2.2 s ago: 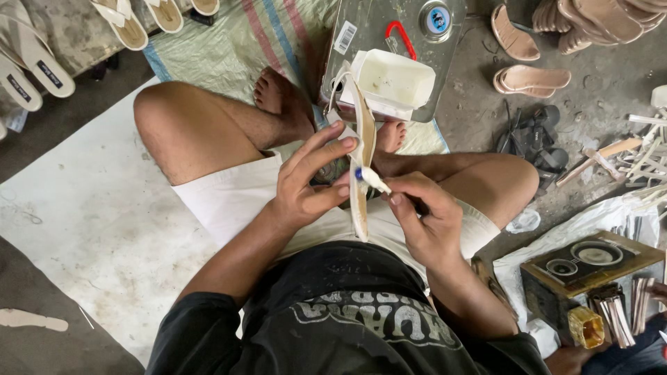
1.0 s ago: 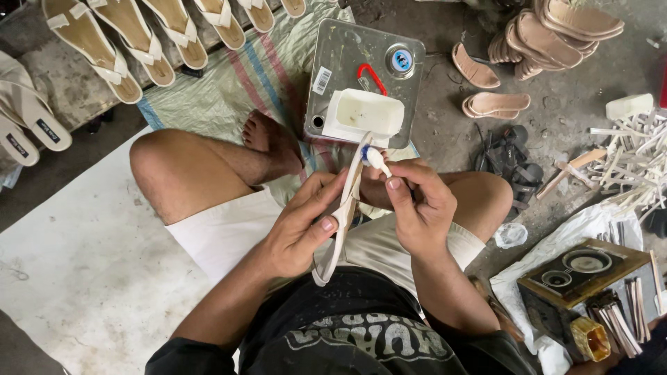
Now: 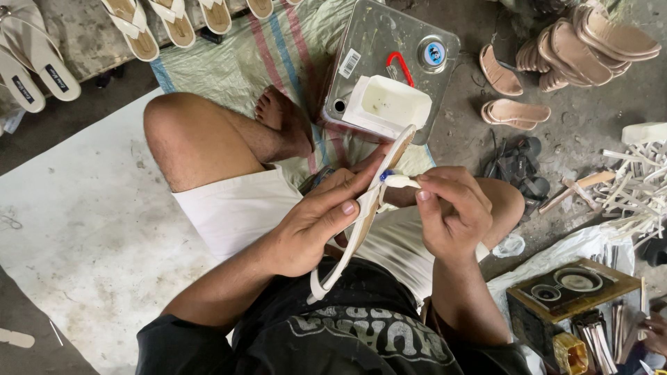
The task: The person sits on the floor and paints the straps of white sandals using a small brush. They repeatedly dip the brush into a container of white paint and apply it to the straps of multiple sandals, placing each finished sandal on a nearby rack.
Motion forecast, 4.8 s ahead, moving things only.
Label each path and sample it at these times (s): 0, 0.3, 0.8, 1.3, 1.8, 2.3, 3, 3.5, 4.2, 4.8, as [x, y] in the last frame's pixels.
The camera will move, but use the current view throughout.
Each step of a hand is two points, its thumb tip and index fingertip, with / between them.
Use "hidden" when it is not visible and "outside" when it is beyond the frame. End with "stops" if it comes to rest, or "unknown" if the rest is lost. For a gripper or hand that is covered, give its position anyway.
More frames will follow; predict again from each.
white and blue toothbrush: [419, 185] [400, 208] [416, 116] [434, 158] [397, 189] [388, 213] [383, 230] [426, 161] [530, 92] [466, 147]
white strapped sandal: [365, 211] [361, 208] [331, 188] [333, 182] [359, 193] [359, 174] [353, 169] [342, 183] [389, 165] [98, 93]
left hand: [355, 204]/[377, 154] [351, 195]/[375, 151] [314, 155]/[342, 157] [315, 158]/[336, 165] [343, 176]/[357, 192] [341, 162]/[360, 172] [331, 151]/[360, 155] [337, 210]/[326, 156] [329, 174]/[344, 136] [135, 113]/[69, 116]
right hand: [421, 185]/[424, 178] [401, 205]/[405, 202] [417, 121]/[414, 113] [443, 163]/[439, 154] [399, 191]/[402, 182] [386, 212]/[389, 206] [388, 232]/[389, 228] [420, 197]/[391, 168] [426, 182]/[454, 133] [426, 153]/[439, 150]

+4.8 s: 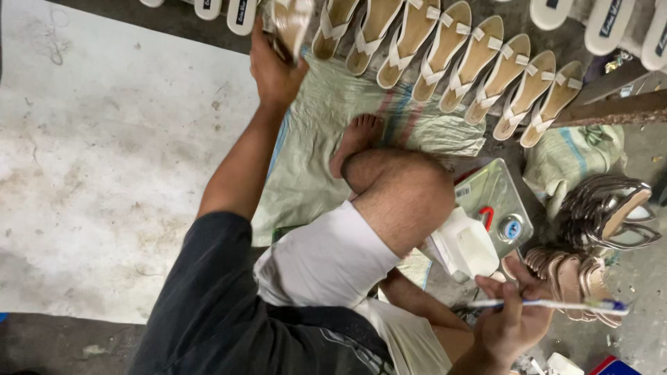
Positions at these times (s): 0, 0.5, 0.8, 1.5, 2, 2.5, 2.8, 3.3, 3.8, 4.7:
white and blue toothbrush: [547, 304] [528, 315] [535, 312] [482, 268] [497, 315] [516, 238] [522, 279] [492, 314] [503, 313] [514, 322]
white strapped sandal: [290, 23] outside outside stops
white strapped sandal: [243, 10] [243, 10] outside [456, 173] [464, 273] [463, 266] [474, 256] [486, 277] [488, 281] [518, 313]
left hand: [302, 61]/[258, 19] [314, 7]/outside [262, 28]/outside [414, 260]/[419, 208] [496, 254]/[502, 229] [457, 303]/[474, 240] [473, 293]/[477, 237] [475, 307]/[495, 280] [474, 316]/[498, 292] [501, 346]/[539, 302]
right hand: [511, 284]/[521, 288] [502, 300]/[515, 296] [507, 296]/[520, 295] [432, 257]/[455, 262] [469, 320]/[475, 316] [510, 239]/[510, 227] [529, 297]/[528, 290] [490, 315]/[495, 307] [499, 315]/[510, 313] [510, 323]/[520, 320]

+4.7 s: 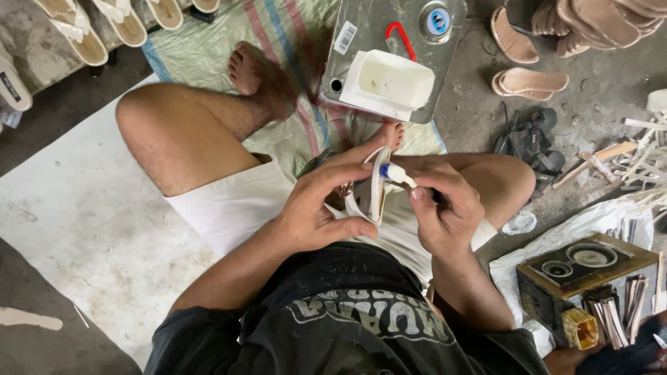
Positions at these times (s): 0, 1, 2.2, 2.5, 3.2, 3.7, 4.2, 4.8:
white and blue toothbrush: [415, 185] [406, 199] [403, 202] [421, 147] [410, 183] [413, 70] [441, 149] [407, 164]
white strapped sandal: [375, 187] [359, 205] [356, 187] [360, 202] [332, 115] [318, 136] [340, 136] [366, 146]
left hand: [373, 236]/[372, 166] [348, 172]/[377, 135] [330, 150]/[358, 114] [328, 163]/[368, 146] [312, 162]/[366, 125] [300, 141]/[334, 139] [310, 146]/[354, 151] [334, 171]/[377, 177]
right hand: [413, 189]/[419, 179] [406, 195]/[413, 190] [409, 198]/[411, 195] [420, 157]/[424, 147] [372, 202]/[372, 180] [418, 80]/[414, 72] [446, 153]/[444, 148] [410, 163]/[412, 156]

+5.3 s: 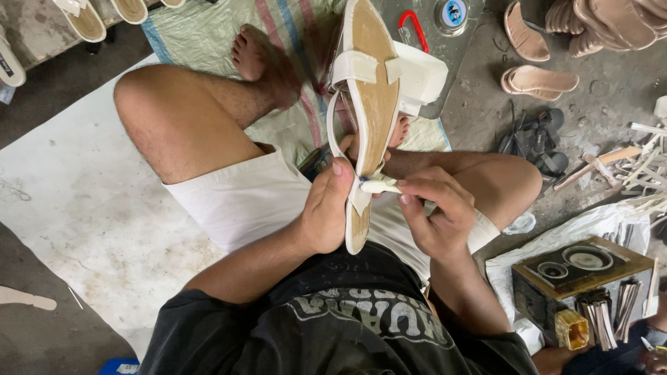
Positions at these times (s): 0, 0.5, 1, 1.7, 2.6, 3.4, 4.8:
white and blue toothbrush: [401, 190] [397, 192] [407, 193] [399, 205] [399, 214] [401, 252] [437, 162]
white strapped sandal: [367, 120] [363, 121] [371, 123] [332, 109] [332, 115] [346, 110] [355, 142]
left hand: [335, 164]/[381, 163] [333, 165]/[379, 124] [345, 170]/[377, 140] [333, 166]/[337, 106] [313, 150]/[347, 108] [328, 126]/[382, 120] [361, 171]/[330, 169]
right hand: [403, 189]/[405, 184] [394, 193]/[401, 188] [409, 194]/[411, 186] [403, 206]/[404, 197] [398, 209]/[402, 206] [373, 205]/[396, 197] [441, 165]/[437, 153]

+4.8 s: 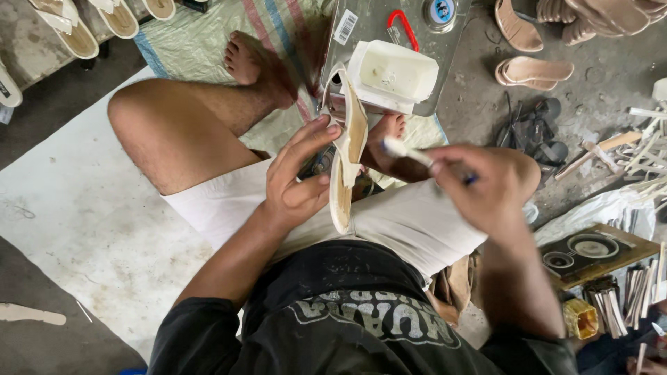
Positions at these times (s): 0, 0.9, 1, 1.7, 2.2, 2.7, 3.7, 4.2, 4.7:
white and blue toothbrush: [429, 161] [392, 207] [395, 201] [420, 160] [414, 174] [399, 194] [450, 68] [407, 169] [399, 182]
white strapped sandal: [345, 146] [356, 156] [362, 161] [364, 197] [344, 212] [339, 206] [332, 173] [352, 168] [358, 169]
left hand: [353, 175]/[321, 175] [360, 176]/[341, 152] [364, 187]/[346, 146] [349, 204]/[372, 146] [333, 203]/[370, 153] [328, 192]/[361, 144] [312, 137]/[343, 141] [336, 147]/[353, 158] [341, 157]/[357, 173]
right hand: [434, 164]/[429, 152] [388, 211]/[391, 201] [391, 204]/[395, 194] [419, 164]/[426, 153] [416, 167]/[422, 165] [401, 191]/[406, 183] [435, 78]/[432, 68] [409, 171]/[410, 160] [400, 178]/[402, 171]

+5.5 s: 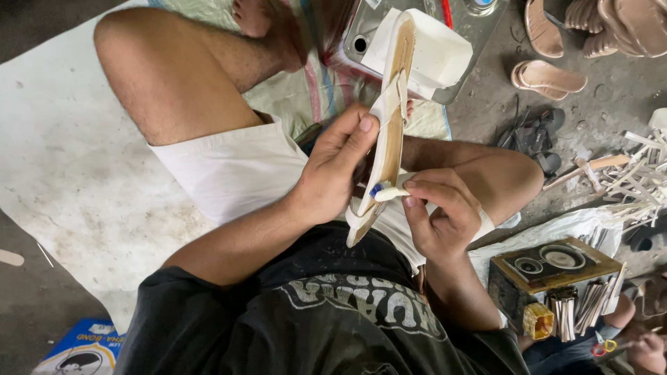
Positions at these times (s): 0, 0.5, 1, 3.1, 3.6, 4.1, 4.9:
white and blue toothbrush: [409, 192] [402, 203] [459, 129] [517, 120] [484, 124] [446, 149] [478, 51]
white strapped sandal: [386, 130] [386, 129] [376, 115] hidden outside stops
white strapped sandal: hidden hidden hidden hidden outside [293, 117] [393, 179]
left hand: [369, 122]/[388, 137] [366, 114]/[386, 132] [355, 128]/[378, 85] unknown
right hand: [406, 189]/[411, 185] [401, 198]/[407, 196] [450, 158]/[429, 144] [473, 126]/[490, 113] [442, 128]/[455, 113] [372, 190]/[406, 173] [470, 61]/[465, 47]

